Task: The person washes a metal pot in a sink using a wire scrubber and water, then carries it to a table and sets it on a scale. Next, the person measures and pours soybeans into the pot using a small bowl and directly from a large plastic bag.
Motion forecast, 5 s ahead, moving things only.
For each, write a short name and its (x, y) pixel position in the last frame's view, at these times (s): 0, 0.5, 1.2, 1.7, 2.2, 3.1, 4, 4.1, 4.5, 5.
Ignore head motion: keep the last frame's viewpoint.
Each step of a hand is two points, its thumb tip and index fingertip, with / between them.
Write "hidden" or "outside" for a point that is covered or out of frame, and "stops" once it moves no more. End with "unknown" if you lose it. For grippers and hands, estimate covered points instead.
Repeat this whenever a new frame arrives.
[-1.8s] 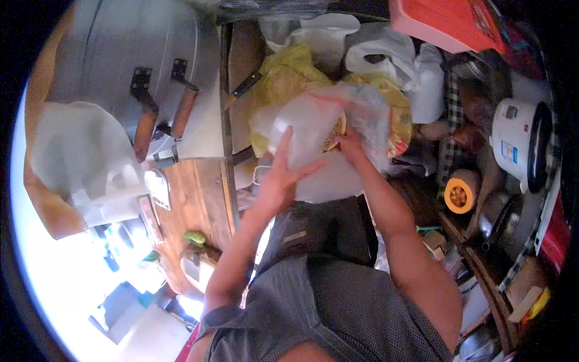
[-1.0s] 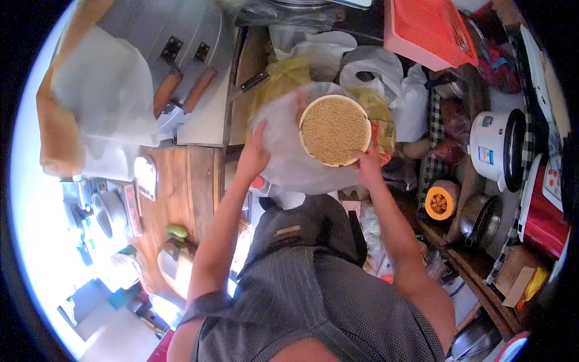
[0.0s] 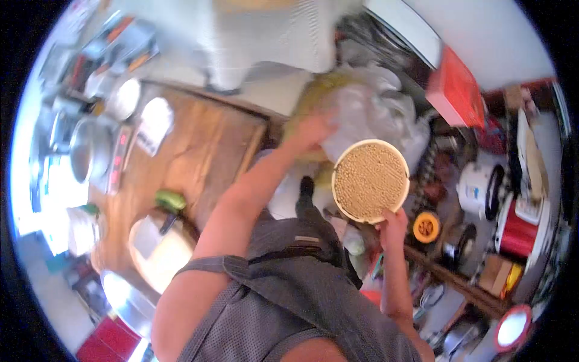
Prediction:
small yellow plastic bowl: (370, 181) (163, 170) (71, 143) (73, 133) (70, 122) (70, 129) (72, 121) (71, 125) (70, 134) (74, 121)
large translucent plastic bag: (366, 118) (374, 133) stops
left hand: (336, 132)/(336, 115) (223, 250)/(224, 241) (166, 258)/(167, 252) (164, 257)/(162, 250) (168, 258)/(167, 251) (149, 252)/(149, 245) (74, 251)/(84, 252) (74, 248)/(83, 251) (78, 243)/(81, 243) (80, 245)/(84, 243)
right hand: (386, 209)/(386, 203) (203, 182)/(198, 170) (75, 135)/(75, 131) (78, 126)/(78, 123) (74, 117)/(77, 111) (73, 123)/(74, 119) (75, 116)/(78, 112) (73, 121)/(75, 115) (70, 126)/(71, 122) (79, 116)/(82, 112)

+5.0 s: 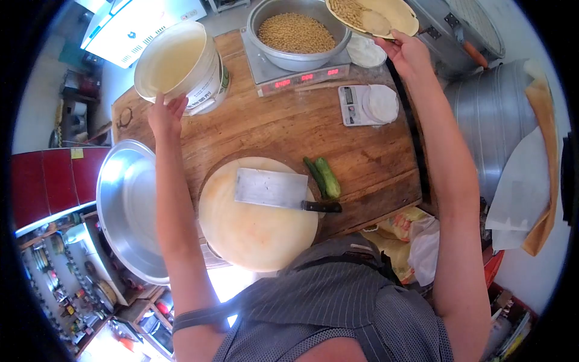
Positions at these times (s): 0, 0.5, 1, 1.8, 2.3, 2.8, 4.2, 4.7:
small yellow plastic bowl: (372, 15) (374, 17) (347, 12) (400, 43) (402, 128) (429, 169) (402, 165) (399, 169)
metal pot: (299, 32) (299, 32) (299, 32) (299, 32) (296, 31) (281, 56) (151, 37) (150, 43)
left hand: (162, 93)/(167, 95) (186, 127)/(191, 127) (226, 140)/(231, 139) (228, 120)/(235, 122) (258, 36)/(262, 46) (217, 59)/(216, 55) (163, 44)/(161, 40) (150, 40)/(148, 36)
right hand: (393, 30)/(388, 26) (393, 25)/(390, 24) (369, 12)/(365, 9) (425, 69)/(417, 63) (423, 158)/(418, 153) (439, 199)/(434, 192) (417, 197)/(413, 191) (413, 197)/(408, 192)

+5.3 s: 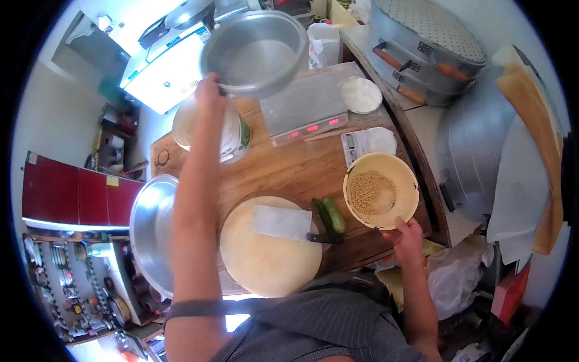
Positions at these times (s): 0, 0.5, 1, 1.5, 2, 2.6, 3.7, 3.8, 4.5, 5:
small yellow plastic bowl: (381, 191) (394, 166) (326, 50) (293, 64) (388, 197) (380, 219) stops
large translucent plastic bag: (457, 274) (457, 274) (457, 274) (457, 274) (457, 274) (457, 274) (472, 282) (473, 280) (475, 275) (456, 247)
metal pot: (254, 54) (297, 85) (291, 86) stops
left hand: (215, 75)/(216, 76) (271, 98)/(273, 102) (270, 234)/(275, 234) (291, 258)/(296, 257) (352, 269)/(354, 268) (458, 279)/(459, 264) (451, 296)/(465, 279) (454, 287)/(461, 275) (516, 307)/(519, 287) (409, 203)/(406, 146)
right hand: (400, 217)/(395, 213) (411, 188)/(408, 184) (340, 61)/(340, 61) (318, 74)/(319, 75) (401, 218)/(400, 214) (414, 298)/(410, 300) (470, 299)/(477, 293) (472, 299)/(479, 292) (449, 305)/(449, 299) (493, 290)/(494, 281)

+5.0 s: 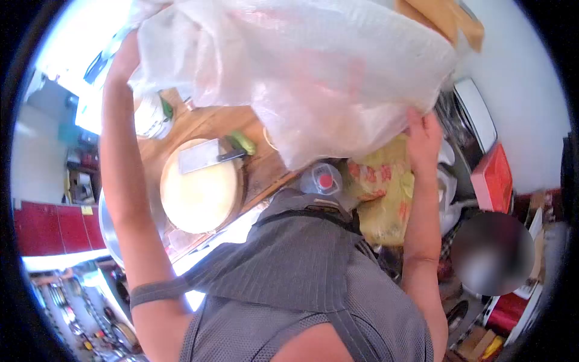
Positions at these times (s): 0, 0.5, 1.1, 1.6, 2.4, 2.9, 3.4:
large translucent plastic bag: (299, 72) (263, 77) (244, 41) (238, 57) (220, 28) (202, 10) outside
left hand: (158, 28)/(166, 19) (184, 55)/(190, 60) (164, 6)/outside (242, 19)/outside outside unknown
right hand: (409, 111)/(407, 107) (366, 76)/(364, 70) (345, 7)/(344, 11) (266, 12)/(269, 15) (267, 74)/(280, 49) unknown

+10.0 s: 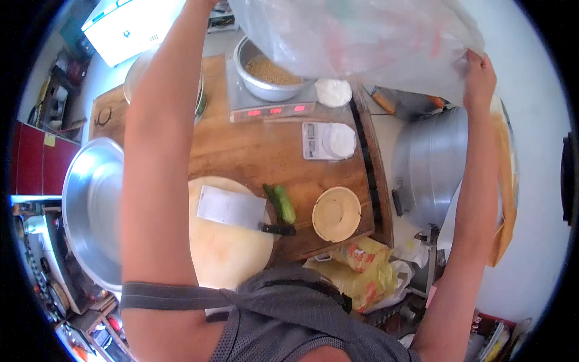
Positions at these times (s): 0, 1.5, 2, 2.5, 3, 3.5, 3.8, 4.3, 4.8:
large translucent plastic bag: hidden hidden outside (305, 7) (320, 21) (415, 153) (445, 240) (432, 295) (379, 296)

